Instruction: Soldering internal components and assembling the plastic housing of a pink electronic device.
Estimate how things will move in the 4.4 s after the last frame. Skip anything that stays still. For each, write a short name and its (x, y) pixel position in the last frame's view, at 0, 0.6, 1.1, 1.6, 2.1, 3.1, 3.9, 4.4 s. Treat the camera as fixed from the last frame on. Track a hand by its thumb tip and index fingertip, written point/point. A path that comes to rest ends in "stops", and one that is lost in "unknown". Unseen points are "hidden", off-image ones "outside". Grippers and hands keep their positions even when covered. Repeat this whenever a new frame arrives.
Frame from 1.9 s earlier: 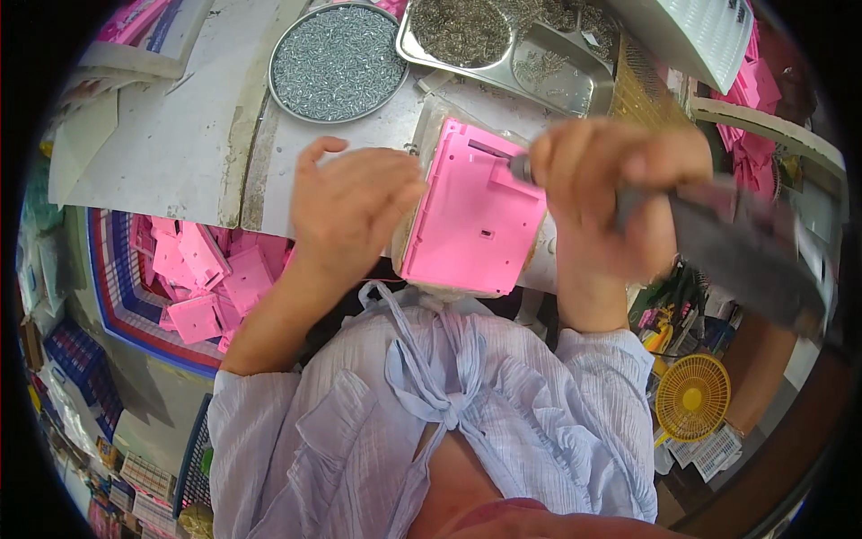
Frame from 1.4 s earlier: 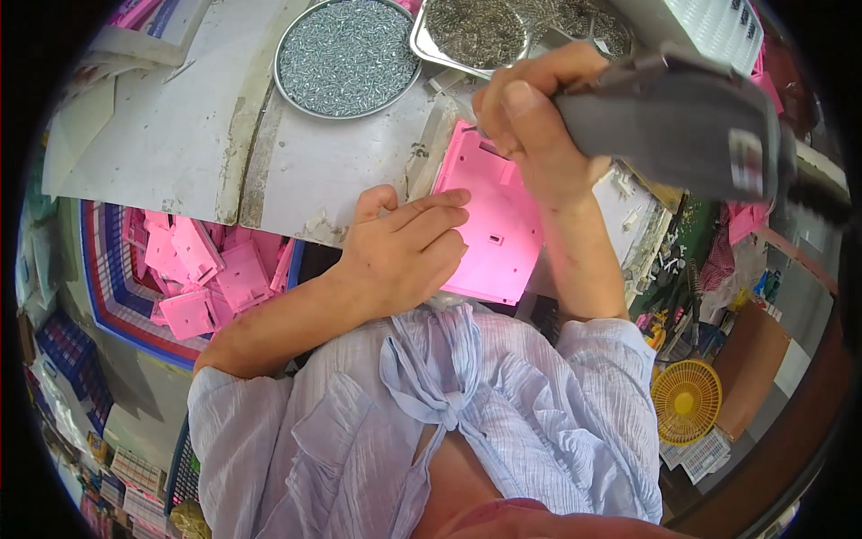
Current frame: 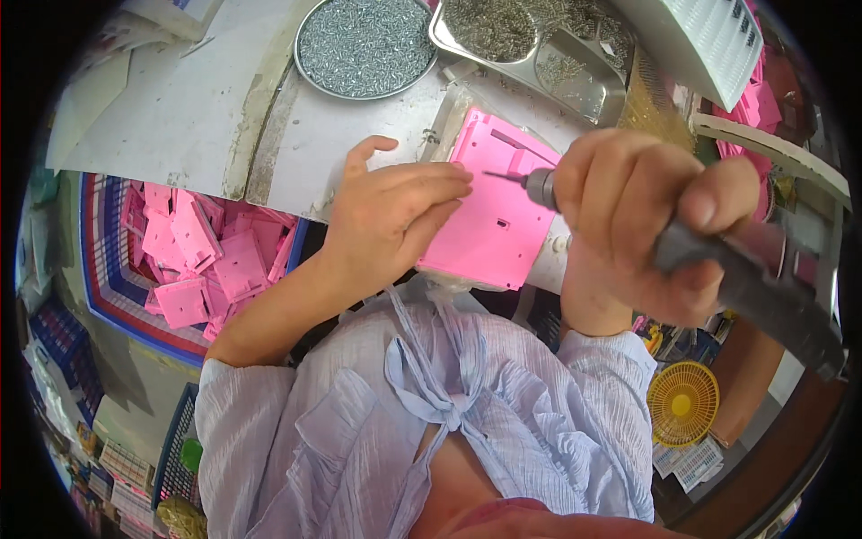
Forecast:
grey electric screwdriver: (700, 263) (658, 319) (566, 343) (563, 384) (505, 441) (709, 293) (710, 330) (758, 299)
closed pink plastic device: (493, 202) (493, 202) (493, 202) (493, 202) (493, 202) (496, 203) (198, 189) hidden
left hand: (449, 211)/(460, 198) (367, 59)/(359, 41) (393, 123)/(387, 102) (419, 244)/(424, 231) (408, 255)/(443, 227) (473, 235)/(511, 215) (180, 234)/(170, 236) (116, 177)/(92, 182)
right hand: (702, 268)/(680, 182) (621, 281)/(591, 209) (443, 272)/(477, 247) (581, 370)/(548, 285) (421, 346)/(445, 317) (633, 236)/(625, 225) (733, 336)/(740, 312) (720, 284)/(718, 220)

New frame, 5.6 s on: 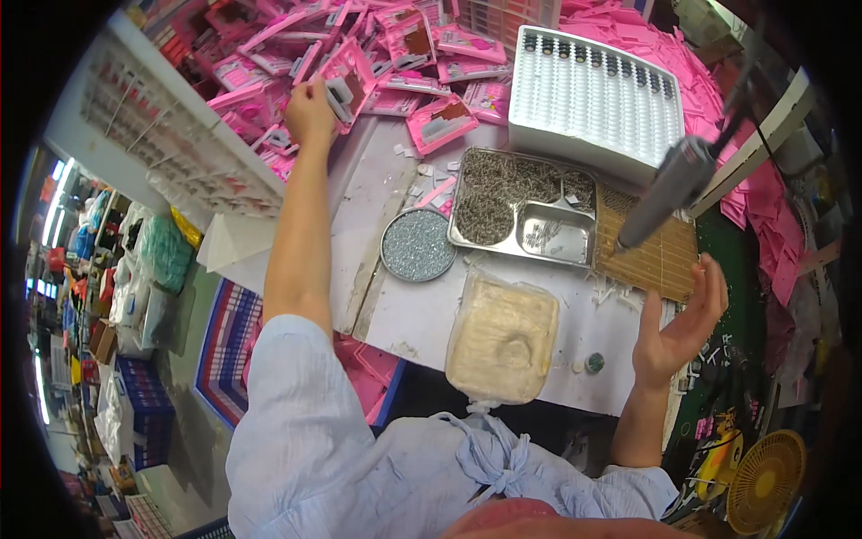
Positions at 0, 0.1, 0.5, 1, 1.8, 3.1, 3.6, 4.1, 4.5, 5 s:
open pink housing with circuit board: (342, 84) (360, 83) (506, 330) stops
left hand: (321, 78)/(316, 88) (311, 80)/(318, 86) (529, 255)/(526, 260) (487, 397)/(504, 368) (507, 364)/(516, 329) (504, 362)/(525, 329) (482, 356)/(512, 329) (482, 413)/(505, 397) (445, 379)/(440, 375) (454, 389)/(461, 375)
right hand: (652, 287)/(702, 258) (639, 310)/(669, 272) (562, 292)/(514, 298) (547, 335)/(556, 313) (527, 347)/(532, 339) (546, 386)/(544, 374) (536, 388)/(534, 376) (494, 440)/(492, 414) (475, 396)/(478, 364) (466, 395)/(472, 374)

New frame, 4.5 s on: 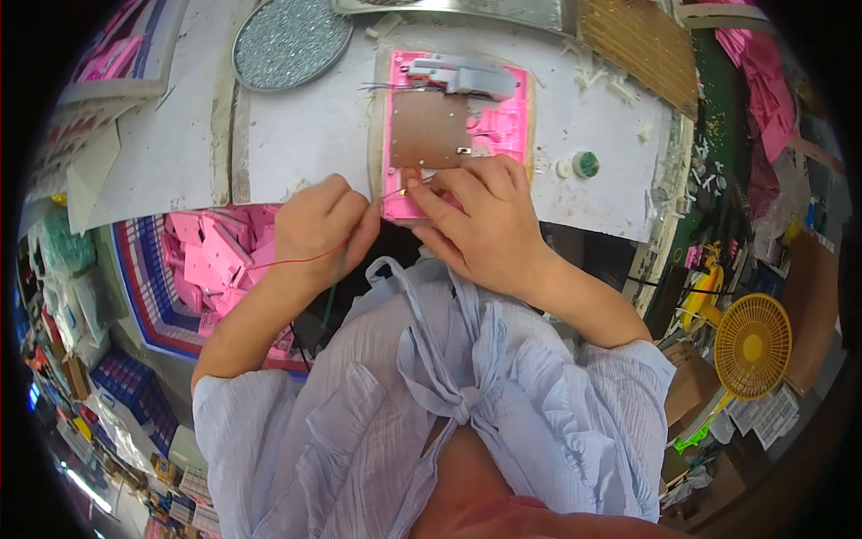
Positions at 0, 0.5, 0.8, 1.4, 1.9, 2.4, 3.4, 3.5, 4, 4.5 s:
white plastic latch: hidden hidden hidden hidden hidden hidden (602, 123) (608, 141) (571, 188) (506, 196)
left hand: (375, 216)/(367, 214) (392, 228)/(397, 206) (392, 233)/(394, 218) (393, 243)/(396, 227) (389, 235)/(387, 220) (390, 228)/(393, 211) (470, 50)/(467, 40) (502, 10)/outside (474, 131)/(489, 120) (473, 186)/(488, 195)
right hand: (425, 232)/(419, 186) (411, 231)/(414, 201) (650, 37)/(645, 35) unknown

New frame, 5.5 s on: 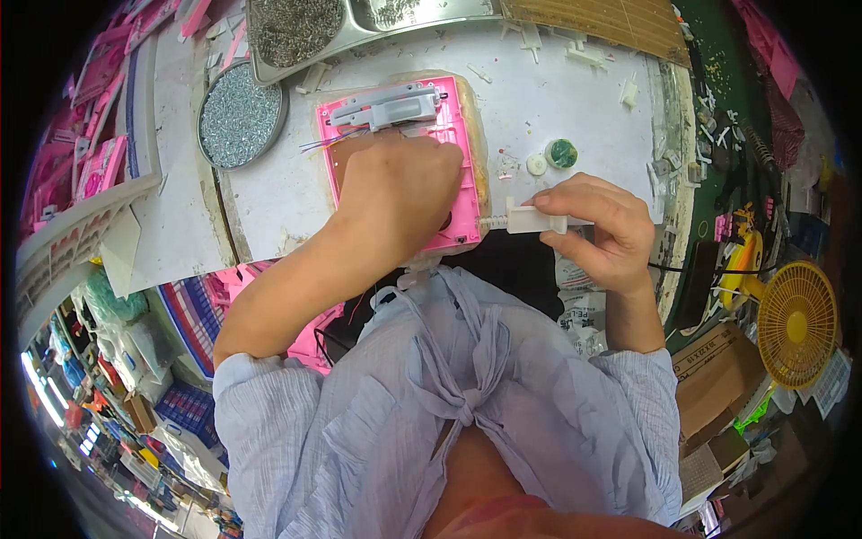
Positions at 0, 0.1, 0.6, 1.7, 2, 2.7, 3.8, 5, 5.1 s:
white plastic latch: (533, 220) (535, 212) (540, 184) (446, 180) stops
small metal spring: (493, 220) (497, 211) (504, 177) (423, 184) hidden hidden hidden hidden hidden
small silver motor: hidden hidden hidden hidden hidden hidden (510, 167) (654, 214) (646, 208)
left hand: (447, 177)/(437, 166) (446, 172)/(439, 160) (446, 177)/(446, 166) (407, 166)/(398, 162) (407, 183)/(419, 166) (406, 201)/(425, 182) (490, 186)/(497, 153) (652, 46)/(638, 38) (658, 46)/(644, 39)
right hand: (540, 236)/(541, 204) (538, 226)/(542, 194) (548, 201)/(554, 171) (470, 195)/(457, 172) (453, 190)/(449, 176) (695, 116)/(707, 117) (539, 180)/(518, 146) (636, 238)/(644, 183) (626, 225)/(637, 176)

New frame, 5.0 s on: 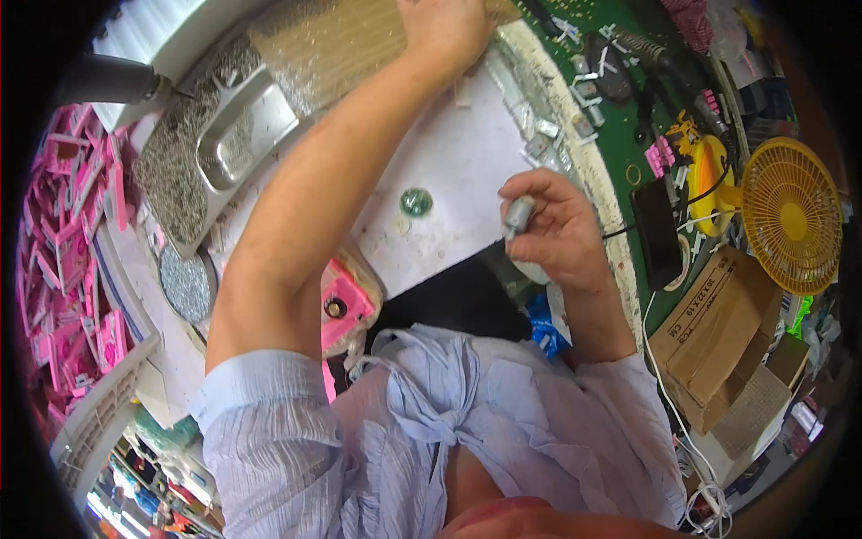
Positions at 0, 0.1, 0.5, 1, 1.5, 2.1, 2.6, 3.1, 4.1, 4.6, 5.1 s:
small silver motor: (519, 214) (510, 212) (437, 193) (428, 189) (369, 288) (361, 287) (361, 314) (352, 308) (337, 246) (340, 254) (336, 264)
left hand: (479, 19)/(464, 21) (484, 16)/(468, 18) (431, 22)/(431, 23) (334, 316)/(331, 306) (359, 317)/(336, 302) (344, 313)/(324, 309) (335, 327)/(316, 323) (335, 326)/(313, 322) (295, 303)/(284, 300) (300, 305)/(281, 301) (311, 295)/(292, 293)
right hand: (506, 253)/(496, 188) (491, 244)/(485, 185) (447, 212)/(428, 179) (439, 193)/(409, 172) (365, 320)/(334, 276) (364, 311)/(329, 290) (362, 323)/(332, 322) (351, 319)/(324, 323) (337, 256)/(314, 253) (341, 263)/(314, 261) (338, 271)/(312, 272)

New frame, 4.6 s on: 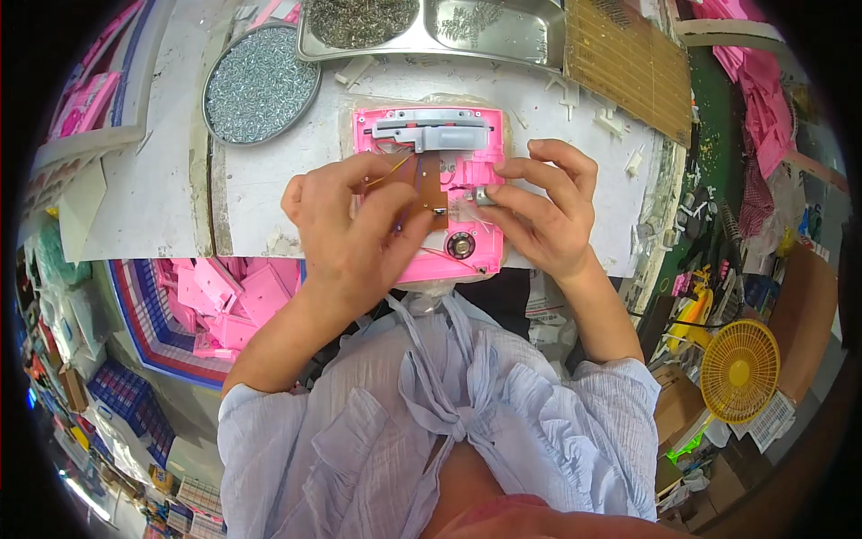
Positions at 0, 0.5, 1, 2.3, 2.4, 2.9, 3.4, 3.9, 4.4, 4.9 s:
small silver motor: (485, 197) (481, 203) (483, 196) hidden hidden (479, 173) stops
black-handled soldering iron: hidden hidden hidden hidden hidden hidden hidden (714, 310) (580, 246) (566, 247)
left hand: (411, 215)/(411, 197) (452, 217)/(456, 203) (429, 201)/(421, 178) (364, 209)/(347, 182) (358, 231)/(332, 199) (458, 170)/(462, 170) (451, 160)/(453, 152) (469, 176)/(465, 166) (462, 174)/(459, 162) (461, 174)/(462, 164)
right hand: (487, 206)/(494, 191) (490, 214)/(492, 200) (489, 208)/(494, 190) (427, 168)/(423, 154) (440, 170)/(437, 158) (485, 179)/(497, 167) (719, 248)/(722, 241) (738, 315)/(737, 303) (558, 241)/(574, 219) (542, 245)/(558, 223)

